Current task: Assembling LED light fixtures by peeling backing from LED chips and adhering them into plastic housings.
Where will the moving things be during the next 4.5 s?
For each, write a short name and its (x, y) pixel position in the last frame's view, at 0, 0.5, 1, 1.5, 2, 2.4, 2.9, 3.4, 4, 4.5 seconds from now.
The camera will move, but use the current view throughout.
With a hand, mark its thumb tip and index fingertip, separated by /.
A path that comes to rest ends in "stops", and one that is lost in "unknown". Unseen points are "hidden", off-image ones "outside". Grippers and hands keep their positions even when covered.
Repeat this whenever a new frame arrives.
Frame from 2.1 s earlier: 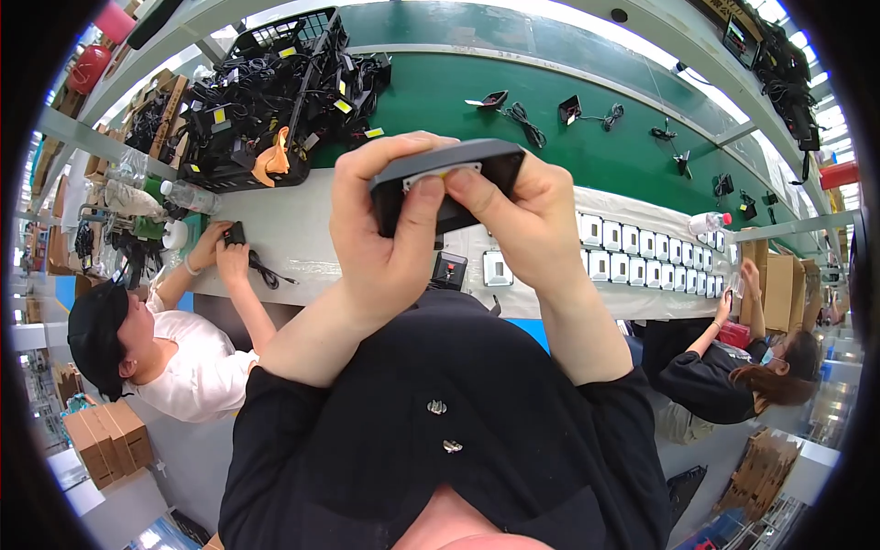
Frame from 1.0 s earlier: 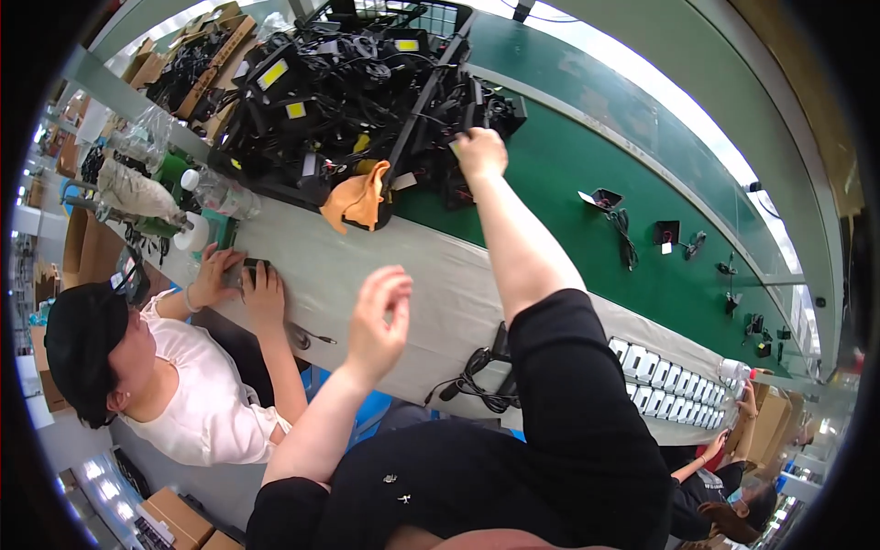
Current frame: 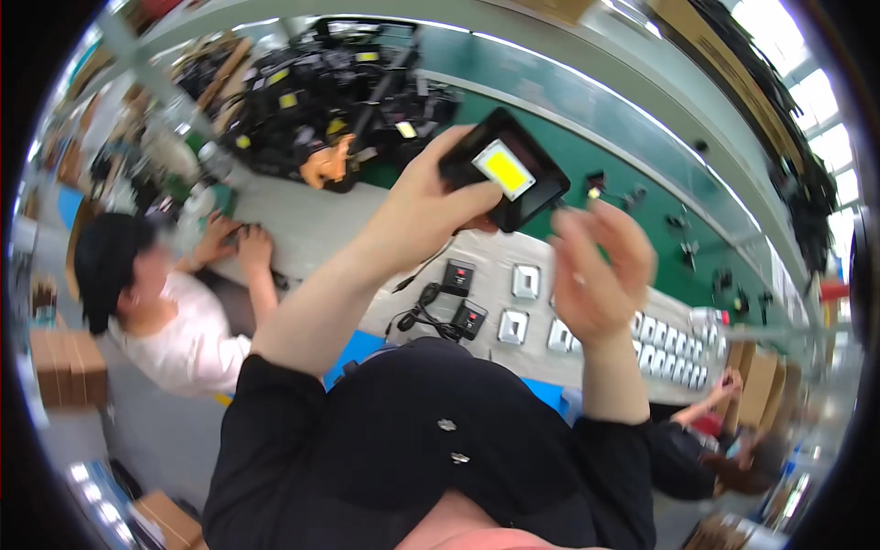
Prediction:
black LED housing with cable: (505, 168) (288, 33) hidden hidden hidden hidden hidden hidden hidden hidden
black LED housing with cable: (413, 162) (413, 162) (413, 162) (449, 175) (479, 169) (494, 203) (512, 238) (516, 266) (528, 258) (517, 239)
left hand: (491, 179)/(483, 131) (310, 44)/(306, 19) (386, 178)/(390, 163) (442, 158)/(447, 150) (468, 176)/(473, 142) (493, 200)/(496, 169) (476, 282)/(518, 192) (482, 303)/(522, 209) (504, 260)/(520, 200) (490, 239)/(504, 201)
right hand: (563, 237)/(560, 218) (491, 218)/(490, 198) (416, 149)/(426, 153) (455, 158)/(450, 143) (534, 199)/(527, 173) (540, 256)/(542, 230) (528, 269)/(522, 248) (534, 286)/(519, 262) (553, 262)/(563, 203) (513, 236)/(515, 227)

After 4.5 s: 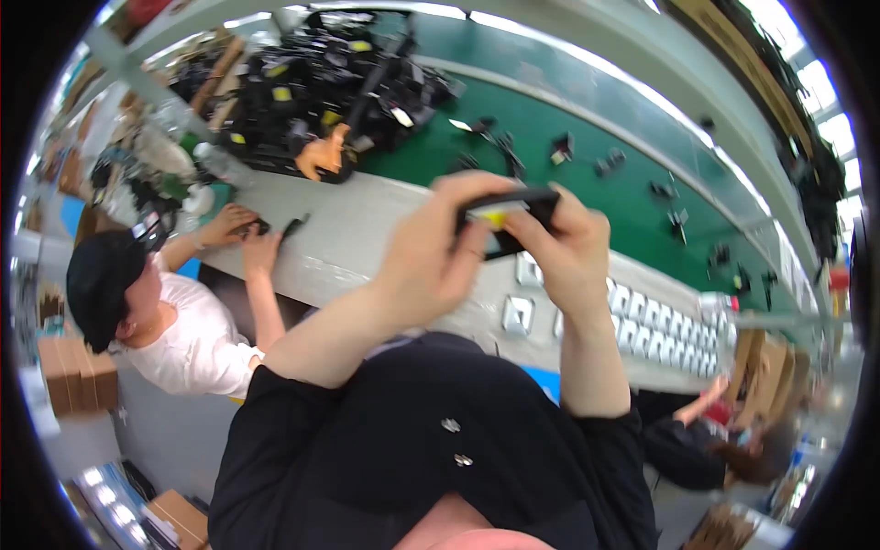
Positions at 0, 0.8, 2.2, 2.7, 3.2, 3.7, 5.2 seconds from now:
black LED housing with cable: (506, 220) (317, 33) hidden hidden hidden hidden hidden
black LED housing with cable: (484, 126) (478, 124) (545, 218) (560, 241) (586, 251) (589, 274) (290, 31)
left hand: (480, 221)/(493, 181) (355, 133)/(356, 117) (502, 218)/(515, 159) (519, 252)/(529, 170) (541, 276)/(548, 176) (527, 269)/(539, 192) (284, 32)/(261, 29)
right hand: (507, 218)/(509, 208) (477, 135)/(482, 135) (533, 276)/(543, 250) (550, 257)/(560, 238) (554, 255)/(558, 236) (538, 304)/(551, 262) (451, 177)/(458, 164)

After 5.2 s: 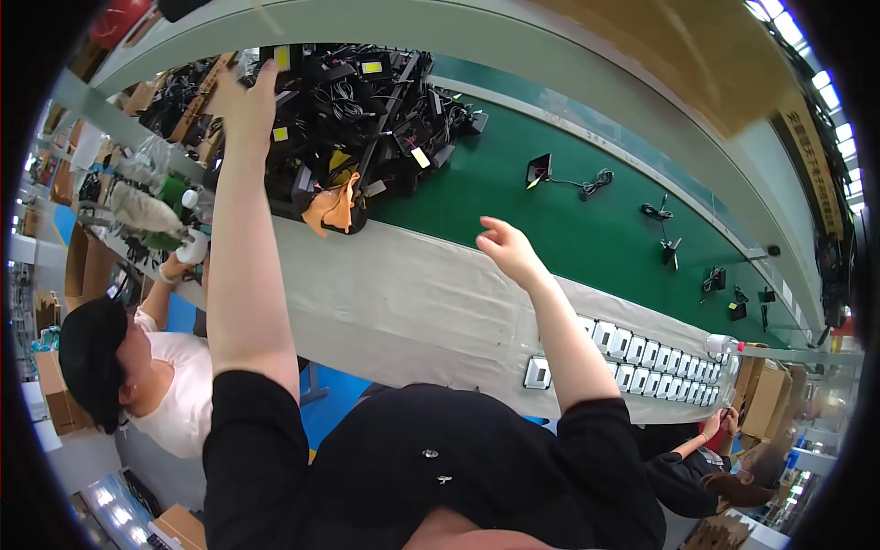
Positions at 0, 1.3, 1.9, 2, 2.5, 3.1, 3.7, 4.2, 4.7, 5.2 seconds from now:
black LED housing with cable: hidden (506, 290) (530, 394) (528, 409) (595, 442) (602, 477) (584, 468) (601, 473) (598, 502) (573, 457)
left hand: (273, 62)/(244, 56) (472, 268)/(505, 262) (521, 417)/(509, 334) (519, 414)/(512, 346) (561, 483)/(583, 391) (563, 516)/(586, 437) (588, 477)/(597, 422) (590, 492)/(609, 424) outside/(613, 435) (552, 460)/(570, 426)
right hand: (478, 238)/(484, 218) (516, 336)/(522, 320) (592, 425)/(611, 426) (595, 438)/(611, 442) (602, 440)/(610, 449) (594, 471)/(608, 486) (616, 473)/(634, 487) (626, 477)/(638, 484) (587, 478)/(597, 493) (590, 472)/(603, 440)

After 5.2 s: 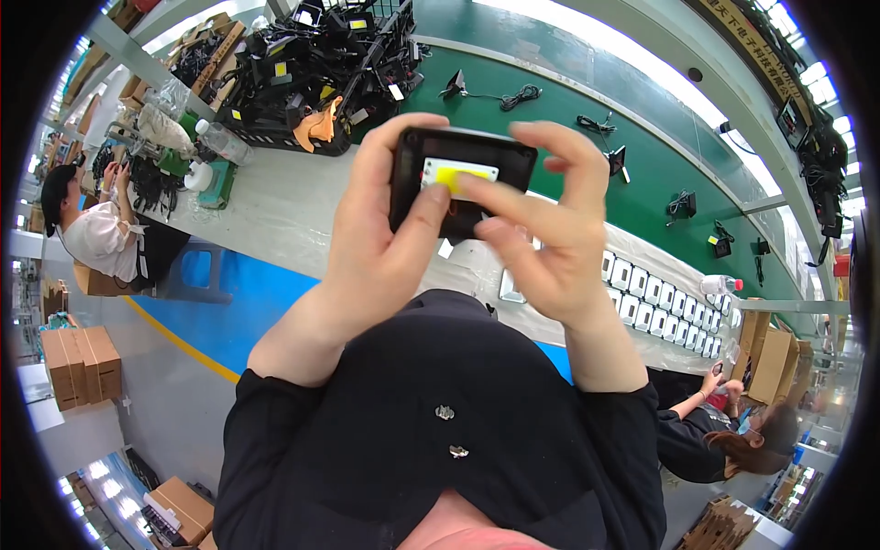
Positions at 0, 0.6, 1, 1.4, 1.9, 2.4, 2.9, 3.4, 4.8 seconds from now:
black LED housing with cable: (462, 181) (443, 159) (247, 31) hidden hidden hidden hidden hidden hidden
black LED housing with cable: (401, 241) (401, 241) (401, 241) (407, 241) (419, 191) (455, 175) (424, 164) (419, 171) (442, 190)
black LED housing with cable: (454, 227) (454, 227) (454, 227) (454, 225) (451, 224) (446, 223) (435, 220) (435, 220) hidden
left hand: (442, 190)/(436, 123) (423, 146)/(415, 116) (252, 26)/(234, 21) (402, 240)/(412, 213) (401, 171)/(422, 161) (405, 119)/(445, 116) (360, 138)/(410, 120) (410, 165)/(415, 132) (428, 208)/(450, 152)
right hand: (494, 216)/(493, 167) (453, 158)/(449, 145) (455, 204)/(465, 185) (452, 207)/(459, 203) (440, 213)/(435, 168) (472, 148)/(457, 118) (464, 185)/(496, 120) (489, 178)/(477, 159) (482, 221)/(457, 180)

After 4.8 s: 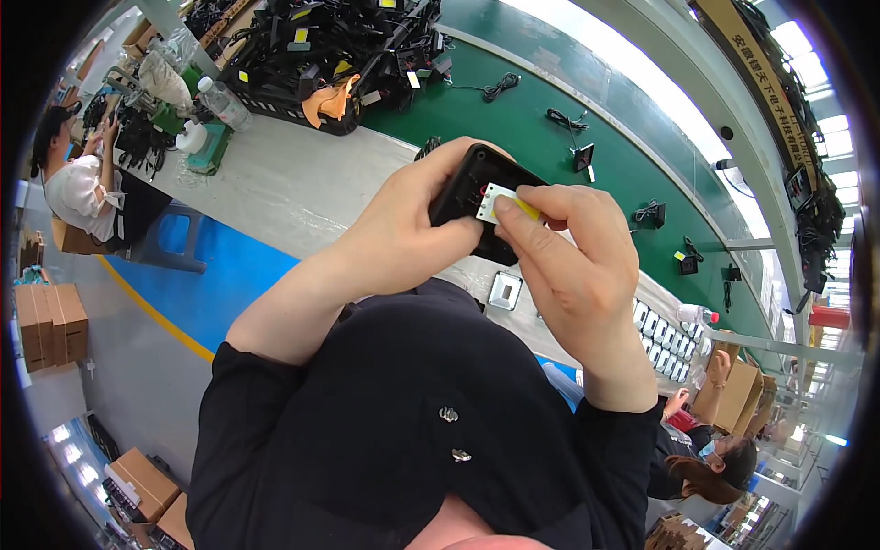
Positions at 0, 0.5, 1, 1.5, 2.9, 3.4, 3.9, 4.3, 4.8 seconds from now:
black LED housing with cable: (488, 203) (495, 217) (498, 239) (477, 201) outside hidden hidden hidden hidden
black LED housing with cable: hidden hidden hidden hidden (457, 233) (472, 159) (473, 151) (477, 178) (477, 191)
left hand: (472, 220)/(504, 166) (469, 253)/(515, 177) (457, 264)/(501, 172) (453, 207)/(479, 145) outside (440, 125)/(463, 119) (429, 151)/(448, 113) (430, 144)/(465, 125) (464, 187)/(471, 133)
right hand: (527, 243)/(517, 201) (509, 252)/(500, 214) (517, 271)/(490, 238) (488, 198)/(481, 156) (471, 215)/(473, 220) (489, 145)/(483, 126) (473, 228)/(484, 192) (536, 246)/(532, 220) (527, 243)/(517, 212)

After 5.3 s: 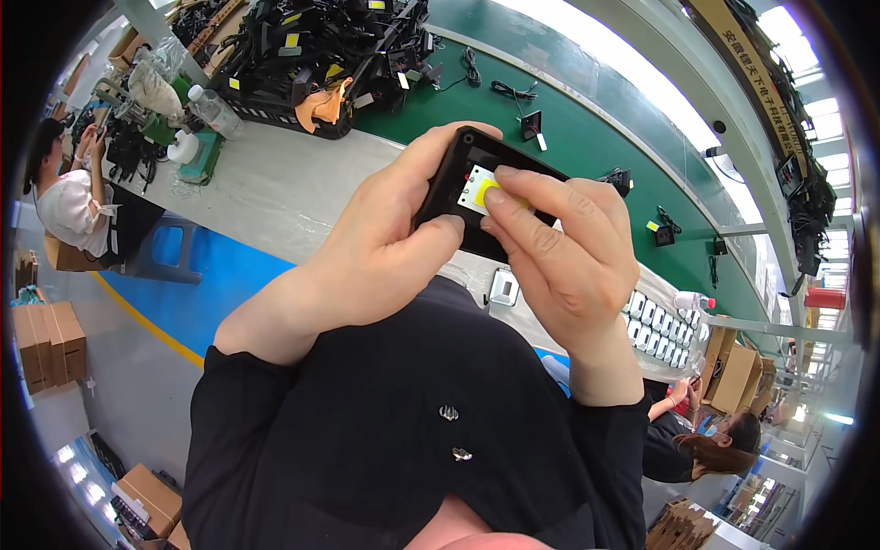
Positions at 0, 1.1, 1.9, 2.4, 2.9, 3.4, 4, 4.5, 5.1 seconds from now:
black LED housing with cable: (490, 195) (500, 210) (425, 29) hidden hidden hidden hidden hidden hidden
black LED housing with cable: (531, 125) (531, 125) (531, 125) (508, 119) (463, 86) (460, 110) (492, 153) (508, 166) (503, 164)
left hand: (442, 227)/(490, 139) (470, 213)/(493, 150) (413, 34)/(415, 8) (283, 1)/outside (387, 68)/(394, 63) (419, 85)/(452, 75) (466, 146)/(483, 101) (515, 189)/(504, 103) (493, 171)/(498, 106)
right hand: (497, 225)/(500, 196) (518, 211)/(517, 171) (479, 156)/(490, 127) (515, 116)/(513, 101) (476, 91)/(478, 100) (494, 140)/(511, 84) (522, 242)/(529, 227) (571, 224)/(579, 204) (566, 236)/(561, 210)

